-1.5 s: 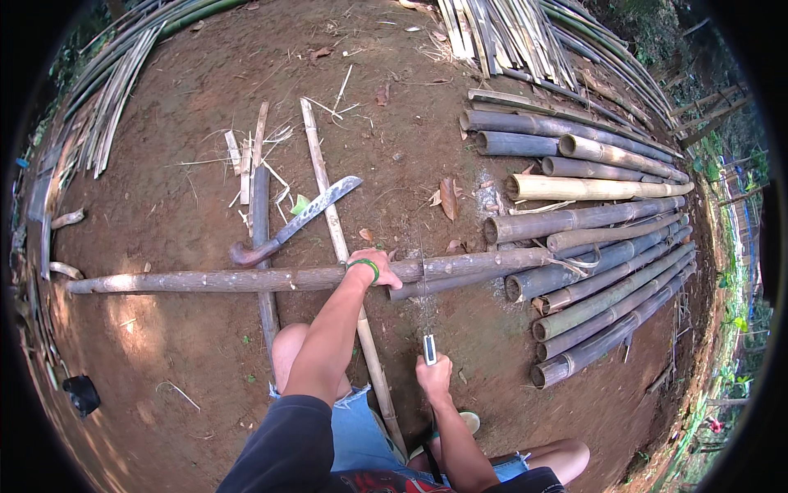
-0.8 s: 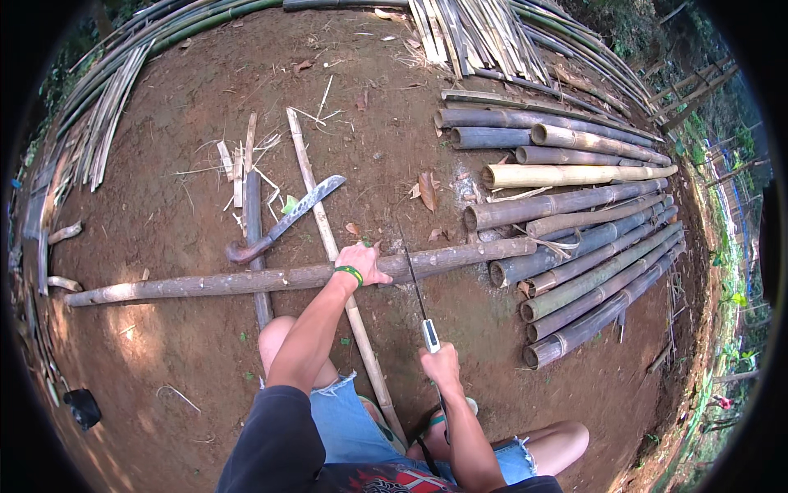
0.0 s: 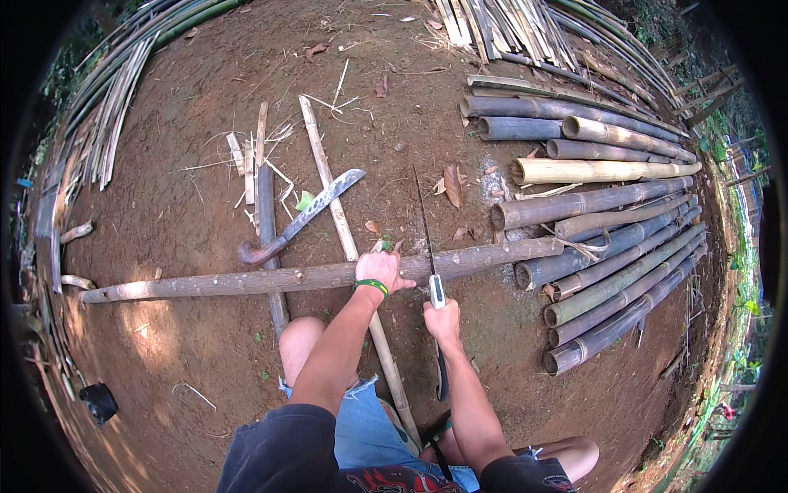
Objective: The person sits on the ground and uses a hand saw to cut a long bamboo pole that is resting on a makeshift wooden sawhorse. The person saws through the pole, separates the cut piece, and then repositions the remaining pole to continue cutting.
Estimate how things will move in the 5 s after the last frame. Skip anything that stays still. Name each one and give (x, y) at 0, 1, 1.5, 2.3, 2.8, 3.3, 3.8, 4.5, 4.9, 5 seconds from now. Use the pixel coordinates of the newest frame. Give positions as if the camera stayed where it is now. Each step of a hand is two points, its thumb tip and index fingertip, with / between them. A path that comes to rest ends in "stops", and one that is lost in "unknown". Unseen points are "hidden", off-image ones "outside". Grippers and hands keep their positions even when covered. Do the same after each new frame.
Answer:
hand saw with white and black handle: (435, 277) (439, 340) (440, 335) (440, 348) (434, 285) (433, 272) (430, 287) (432, 270) (434, 288) (434, 296)
left hand: (414, 287)/(391, 258) (407, 286)/(383, 269) (408, 288)/(380, 267) (406, 291)/(378, 272) (409, 287)/(382, 268) (407, 290)/(385, 265) (405, 293)/(385, 249) (390, 287)/(384, 272) stops
right hand: (432, 314)/(432, 321) (433, 355)/(435, 360) (434, 354)/(436, 360) (435, 361)/(436, 366) (428, 314)/(430, 321) (428, 310)/(430, 315) (426, 314)/(429, 318) (427, 309)/(430, 315) (431, 325)/(433, 332) (431, 333)/(434, 340)

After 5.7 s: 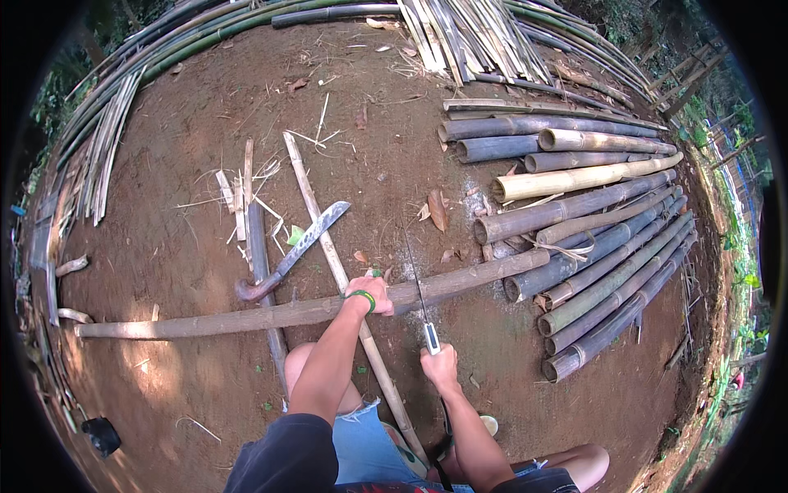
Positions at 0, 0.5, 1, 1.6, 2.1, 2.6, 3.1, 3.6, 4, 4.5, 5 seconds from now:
hand saw with white and black handle: (428, 325) (422, 310) (427, 356) (415, 311) (421, 321) (437, 365) (434, 365) (429, 347) (434, 361) (427, 316) (420, 304)
left hand: (381, 315)/(374, 303) (382, 317)/(373, 303) (378, 317)/(370, 305) (383, 309)/(375, 284) (380, 314)/(379, 291) (379, 307)/(377, 293) (378, 308)/(375, 292) (383, 308)/(379, 295) stops
right hand: (427, 357)/(431, 363) (421, 347)/(425, 352) (425, 378)/(429, 381) (418, 340)/(421, 342) (420, 348)/(424, 349) (433, 383)/(436, 387) (431, 382)/(434, 384) (428, 367)/(431, 370) (433, 380)/(435, 384) (424, 346)/(427, 351) (419, 333)/(423, 337)

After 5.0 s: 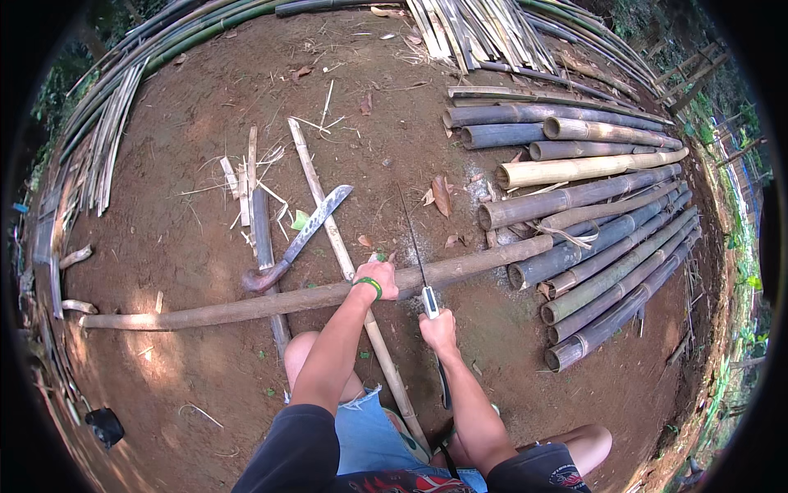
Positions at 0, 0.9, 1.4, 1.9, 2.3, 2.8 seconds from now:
hand saw with white and black handle: (427, 288) (429, 290) (439, 335) (441, 334) (435, 317) (428, 283)
right hand: (425, 318)/(428, 321) (427, 319)/(431, 325) (434, 360)/(438, 366) (437, 360)/(440, 366) (433, 342)/(434, 347) (429, 319)/(432, 324)

